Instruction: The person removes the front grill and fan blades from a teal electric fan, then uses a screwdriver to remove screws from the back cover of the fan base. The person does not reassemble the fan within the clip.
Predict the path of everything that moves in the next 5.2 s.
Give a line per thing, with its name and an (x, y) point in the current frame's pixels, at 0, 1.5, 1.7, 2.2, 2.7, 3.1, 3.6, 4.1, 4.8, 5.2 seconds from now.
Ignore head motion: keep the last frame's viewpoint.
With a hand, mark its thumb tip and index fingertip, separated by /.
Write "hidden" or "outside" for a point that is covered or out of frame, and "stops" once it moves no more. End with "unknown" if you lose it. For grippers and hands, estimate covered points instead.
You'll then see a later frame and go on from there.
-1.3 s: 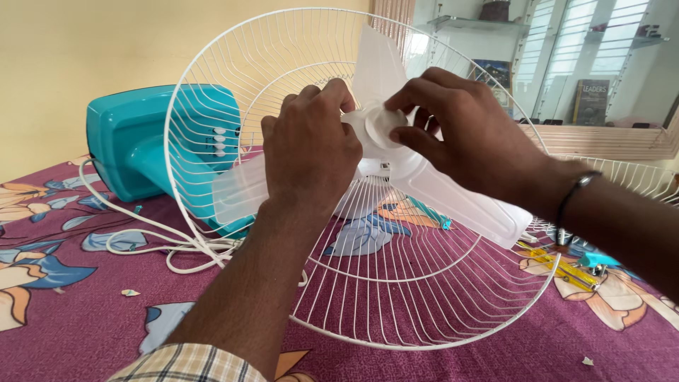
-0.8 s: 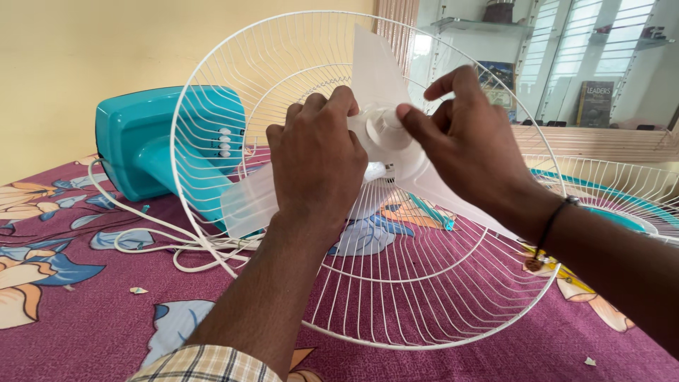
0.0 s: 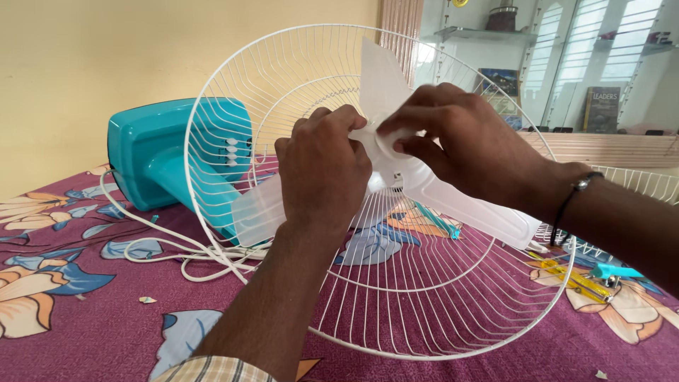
white round blade cap: (397, 138) (394, 139) (390, 140) (383, 146) (390, 143) (393, 142) (394, 143) (391, 140) (464, 146) (477, 185)
left hand: (353, 144)/(358, 126) (354, 147)/(357, 128) (353, 146)/(354, 133) (347, 150)/(351, 133) (350, 149)/(353, 131) (351, 148)/(354, 132) (355, 145)/(356, 129) (353, 148)/(352, 130) (349, 147)/(349, 118) (358, 137)/(351, 93)
right hand: (400, 147)/(388, 136) (385, 135)/(422, 136) (387, 134)/(418, 140) (450, 152)/(378, 154) (398, 151)/(389, 130) (395, 145)/(427, 135) (405, 149)/(382, 138) (390, 131)/(427, 144) (467, 161)/(463, 129) (466, 206)/(481, 185)

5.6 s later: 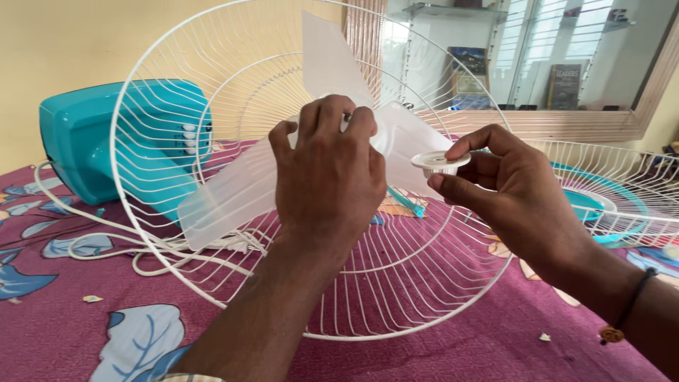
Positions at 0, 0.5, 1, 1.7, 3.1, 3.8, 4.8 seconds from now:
white round blade cap: (440, 161) (595, 208) (549, 253) (539, 250) stops
translucent three-blade fan propeller: (355, 129) (345, 134) (341, 129) (339, 131) (356, 122) (362, 119) (366, 115)
left hand: (368, 156)/(363, 129) (361, 154)/(358, 135) (355, 156)/(353, 138) (350, 156)/(347, 136) (324, 125)/(296, 90) (356, 110)/(299, 103) (374, 167)/(348, 211)
right hand: (439, 181)/(454, 165) (550, 210)/(560, 204) (541, 260)/(538, 251) (530, 257)/(545, 231) (383, 138)/(394, 156) (398, 127)/(391, 143) (411, 120)/(404, 141)

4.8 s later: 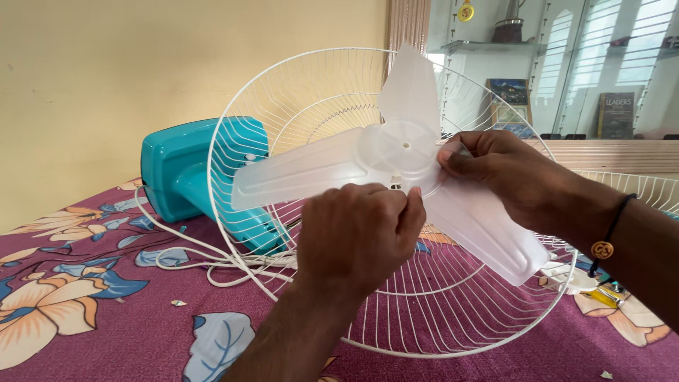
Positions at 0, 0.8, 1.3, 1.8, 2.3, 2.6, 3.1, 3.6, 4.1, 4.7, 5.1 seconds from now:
translucent three-blade fan propeller: (403, 149) (410, 140) (417, 81) (448, 90) (416, 110) (414, 118) (467, 106) (598, 101) outside outside outside
left hand: (413, 196)/(389, 234) (412, 169)/(398, 115) (415, 177)/(371, 123) (396, 116)/(384, 122) (378, 114)/(395, 142) (381, 118)/(392, 152) (450, 181)/(378, 140) (450, 155)/(426, 123) (556, 148)/(543, 134) (611, 178)/(586, 132) (619, 179)/(587, 128)
right hand: (445, 153)/(439, 172) (449, 150)/(436, 171) (457, 103)/(446, 125) (486, 117)/(472, 137) (458, 139)/(440, 151) (450, 172)/(431, 182) (512, 151)/(493, 171) (614, 135)/(580, 157) outside outside/(662, 211) (666, 212)/(647, 203)

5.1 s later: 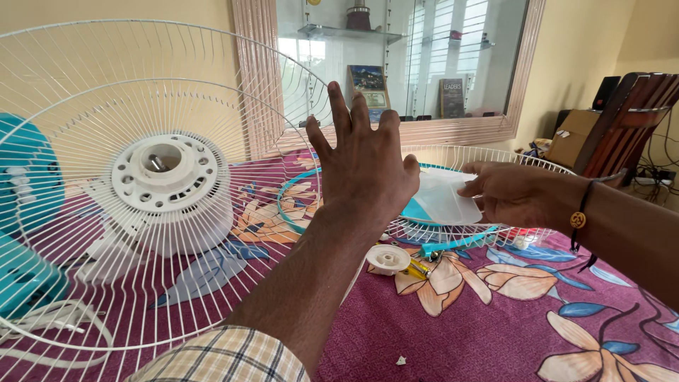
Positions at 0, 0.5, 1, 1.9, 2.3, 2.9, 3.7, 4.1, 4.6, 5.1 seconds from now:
translucent three-blade fan propeller: (440, 195) (417, 204) stops
white rear grill with motor: (164, 173) (164, 173) (164, 173) (164, 173) (164, 173) (179, 181) (204, 168) stops
left hand: (409, 163)/(383, 114) (400, 166)/(375, 115) (326, 155)/(306, 124) (43, 168)/outside outside outside outside (215, 163)/(205, 136) (206, 144)/(202, 148) (216, 151)/(206, 140)
right hand: (458, 185)/(450, 178) (460, 172)/(471, 160) (427, 204)/(422, 199) (352, 192)/(379, 149) (340, 204)/(389, 154) (382, 194)/(354, 222) (384, 175)/(353, 203) (390, 175)/(356, 200) (389, 173)/(357, 198) (358, 197)/(352, 211)

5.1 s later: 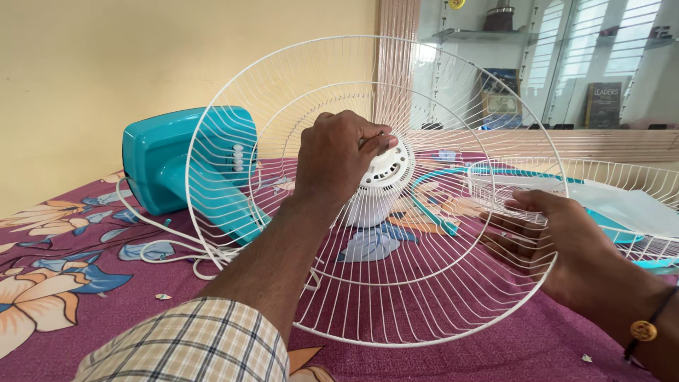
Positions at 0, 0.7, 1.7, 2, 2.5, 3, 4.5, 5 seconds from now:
white rear grill with motor: (380, 160) (372, 160) (389, 139) (384, 146) (384, 149) (386, 152) (376, 143) (376, 143)
teal fan base with black bottom: (189, 162) (189, 162) (189, 162) (189, 162) (193, 169) (193, 169) (255, 206) (246, 199)
left hand: (398, 143)/(387, 134) (210, 164)/(163, 145) (258, 192)/(266, 197) (266, 209)/(266, 205) (238, 189)/(241, 202) (273, 177)/(286, 194) (362, 199)/(335, 228) (359, 152)/(361, 165)
right hand: (520, 196)/(507, 210) (531, 218)/(499, 235) (525, 184)/(500, 186) (520, 184)/(496, 191) (521, 199)/(508, 210) (483, 241)/(463, 265) (478, 180)/(460, 206) (462, 222)/(446, 232)

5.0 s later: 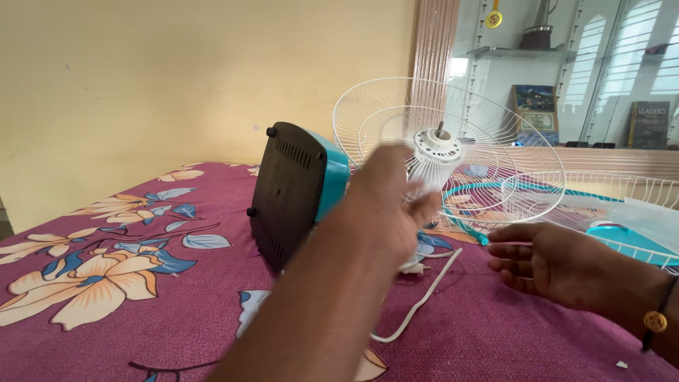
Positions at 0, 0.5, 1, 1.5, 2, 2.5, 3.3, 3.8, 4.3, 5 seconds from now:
teal fan base with black bottom: (297, 196) (297, 196) (312, 201) (351, 218) (402, 219) (390, 192) (383, 190) (414, 212) (416, 214) (412, 210)
white power cord: (408, 313) (408, 313) (408, 313) (408, 313) (408, 313) (441, 294) (456, 306) (505, 294) (509, 284) (509, 284)
left hand: (407, 158)/(406, 171) (267, 115)/(260, 107) (290, 167)/(269, 174) (275, 143)/(244, 147) (332, 157)/(337, 176) (319, 138)/(325, 164) (304, 146)/(315, 169) (343, 153)/(339, 173) (353, 153)/(335, 180) (360, 152)/(310, 138)
right hand: (506, 232)/(488, 242) (379, 193)/(389, 201) (332, 190)/(356, 194) (439, 180)/(424, 192) (554, 169)/(509, 199) (443, 293)/(436, 274) (462, 304)/(443, 288) (525, 270)/(518, 266) (624, 252)/(625, 252) (603, 283)/(619, 264)

